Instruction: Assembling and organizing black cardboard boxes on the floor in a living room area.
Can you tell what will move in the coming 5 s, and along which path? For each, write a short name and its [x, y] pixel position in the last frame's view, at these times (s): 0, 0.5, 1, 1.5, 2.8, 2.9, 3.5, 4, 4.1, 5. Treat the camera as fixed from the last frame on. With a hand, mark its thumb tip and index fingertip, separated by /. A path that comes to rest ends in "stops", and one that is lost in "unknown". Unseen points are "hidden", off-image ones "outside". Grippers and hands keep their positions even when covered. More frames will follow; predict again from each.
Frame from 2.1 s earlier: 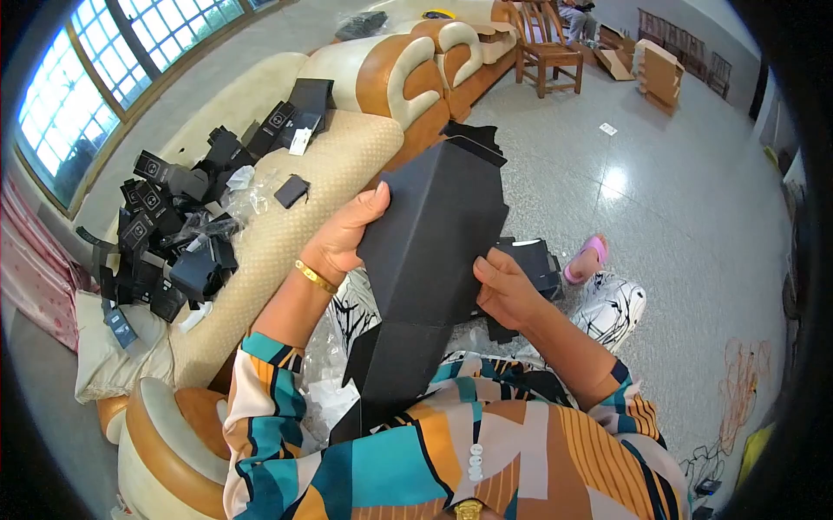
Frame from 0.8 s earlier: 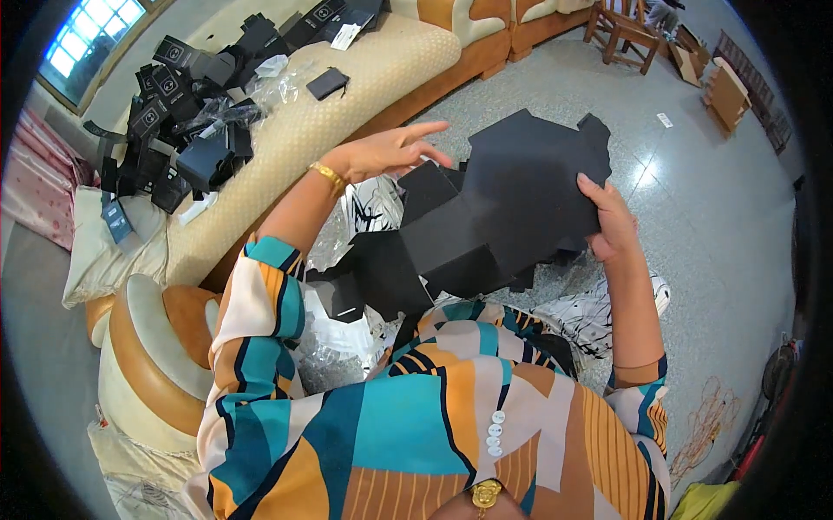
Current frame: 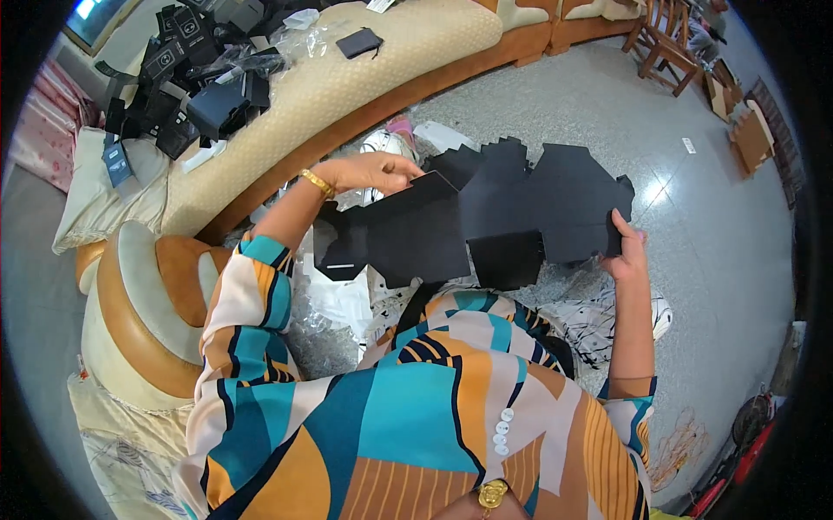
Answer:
large unfolded black cardboard box blank: [475, 218] [478, 235] [474, 218] [466, 218] [513, 196] [513, 197] [519, 193] [525, 188] [531, 184] [530, 143]
left hand: [410, 181]/[424, 181] [412, 191]/[426, 216] [340, 176]/[312, 142] [327, 207]/[336, 220] [426, 156]/[416, 167] [426, 158]/[415, 168] [449, 164]/[436, 145] [505, 201]/[508, 176] [516, 187]/[519, 154] [485, 58]/[483, 72]
right hand: [613, 208]/[612, 210] [624, 204]/[610, 197] [610, 203]/[601, 202] [612, 210]/[602, 209] [593, 241]/[591, 243] [590, 244]/[588, 246] [588, 248]/[585, 254] [591, 239]/[589, 241] [599, 226]/[597, 228] [606, 181]/[590, 180]

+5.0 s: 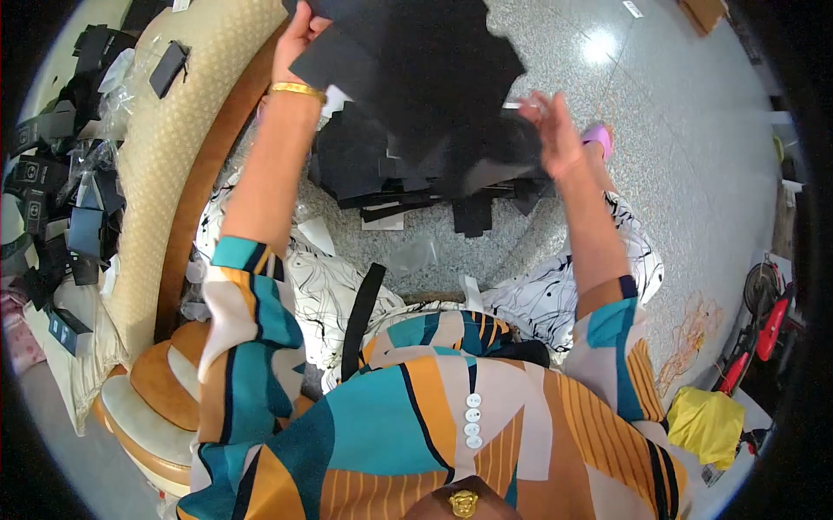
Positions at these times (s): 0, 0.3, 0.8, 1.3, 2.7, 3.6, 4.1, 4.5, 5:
large unfolded black cardboard box blank: [423, 84] [407, 113] [427, 153] [437, 139] [419, 134] stops
left hand: [301, 6]/[304, 28] [353, 117]/[365, 124] [380, 180]/[389, 180] [430, 172]/[425, 159] [438, 182]/[417, 143] [421, 155]/[401, 126] [351, 231]/[349, 210] [303, 219]/[307, 204] [106, 234]/[117, 230]
right hand: [550, 97]/[526, 97] [561, 156]/[521, 138] [513, 194]/[512, 188] [551, 156]/[557, 143] [486, 190]/[502, 144] [492, 140]/[490, 107] [593, 139]/[601, 109] [584, 127]/[588, 128] [586, 129]/[572, 134]

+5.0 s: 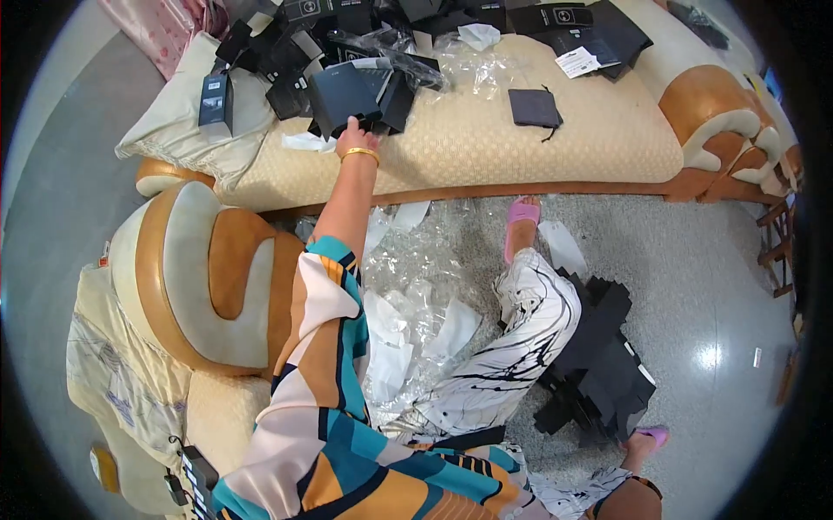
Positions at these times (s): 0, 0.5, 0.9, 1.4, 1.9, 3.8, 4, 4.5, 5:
small glossy black cardboard box: [346, 95] [354, 70] [607, 214] [643, 434] [602, 415] [641, 340] [649, 272] [596, 242] [589, 270]
left hand: [354, 116]/[360, 124] [329, 98]/[337, 97] [538, 243]/[540, 230] [586, 427]/[605, 428] [553, 414]/[552, 410] [602, 349]/[608, 343] [624, 297]/[628, 293] [577, 304]/[591, 298] [577, 328]/[584, 327]
right hand: [658, 424]/[647, 420] [642, 450]/[657, 433] [607, 459]/[615, 458] [652, 447]/[635, 416] [619, 485]/[626, 481] [603, 450]/[608, 448] [675, 378]/[679, 382] [643, 112]/[645, 109] [613, 129]/[610, 128]

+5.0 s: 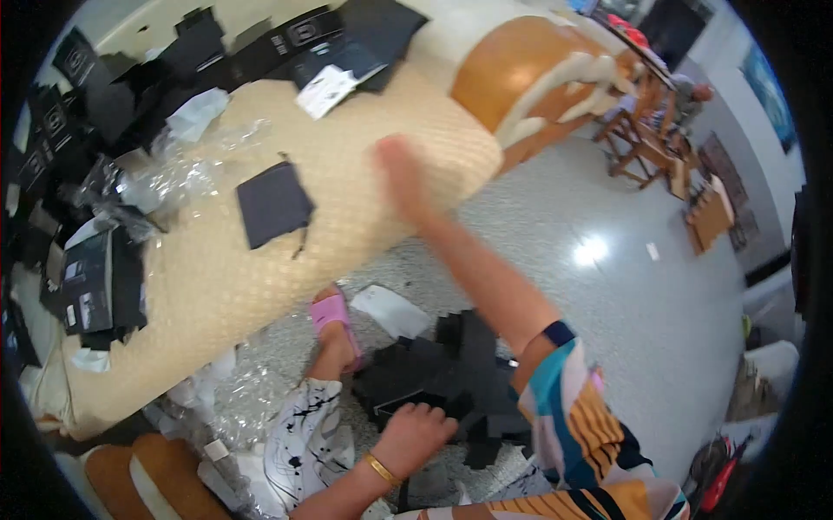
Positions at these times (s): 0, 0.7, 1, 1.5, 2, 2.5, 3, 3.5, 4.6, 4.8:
small glossy black cardboard box: [416, 387] [517, 424] [522, 445] [501, 446] [458, 434] [452, 429] [451, 433] [451, 433] [469, 430] [471, 435]
left hand: [440, 434]/[447, 427] [503, 454]/[512, 448] [497, 481]/[512, 474] [473, 480]/[490, 470] [433, 455]/[426, 430] [419, 440]/[410, 426] [422, 442]/[411, 428] [420, 439]/[410, 422] [429, 449]/[429, 439] [436, 459]/[435, 449]
right hand: [377, 167]/[374, 166] [533, 434]/[522, 428] [520, 455]/[515, 449] [499, 456]/[504, 435] [490, 464]/[492, 445] [478, 469]/[478, 450] [475, 473]/[474, 452] [474, 472]/[473, 450] [512, 435]/[508, 430] [511, 441]/[503, 435]

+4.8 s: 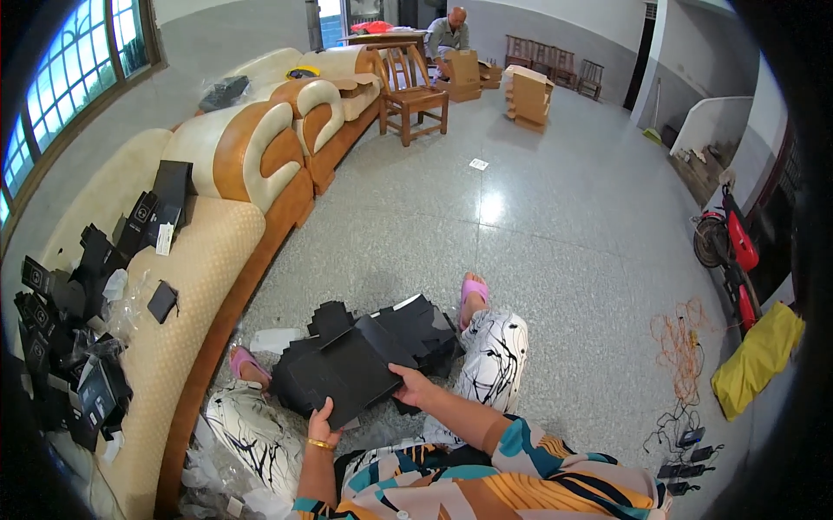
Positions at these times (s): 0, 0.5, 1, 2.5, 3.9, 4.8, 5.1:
small glossy black cardboard box: [346, 372] [350, 354] [359, 387] [333, 372] [306, 320] [302, 333] [334, 372]
left hand: [325, 398]/[330, 395] [318, 390]/[335, 383] [325, 378]/[304, 363] [287, 361]/[287, 365] [256, 336]/[266, 341] [259, 354]/[271, 361] [288, 374]/[294, 372]
right hand: [390, 363]/[386, 363] [402, 340]/[383, 344] [387, 354]/[380, 356] [384, 342]/[382, 351] [331, 353]/[329, 352] [346, 325]/[344, 336] [369, 356]/[369, 363]

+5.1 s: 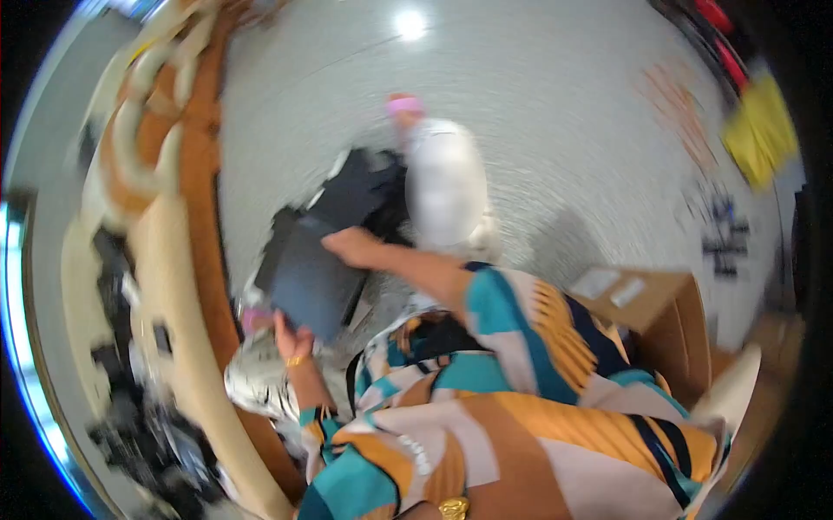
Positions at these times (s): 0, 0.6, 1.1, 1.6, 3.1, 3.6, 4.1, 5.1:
small glossy black cardboard box: [312, 279] [356, 283] [318, 275] [316, 278] [318, 270] [325, 274] [306, 276] [314, 288]
left hand: [279, 309]/[285, 301] [304, 295]/[316, 295] [286, 323]/[294, 317] [316, 313]/[306, 318] [325, 299]/[331, 301] [309, 309]/[301, 312] [327, 276]/[295, 272] [349, 290]/[314, 269]
right hand: [327, 246]/[335, 251] [372, 248]/[391, 256] [333, 244]/[352, 250] [336, 258]/[349, 260] [343, 291]/[349, 292] [357, 257]/[361, 260] [338, 252]/[323, 236] [356, 264]/[354, 255]

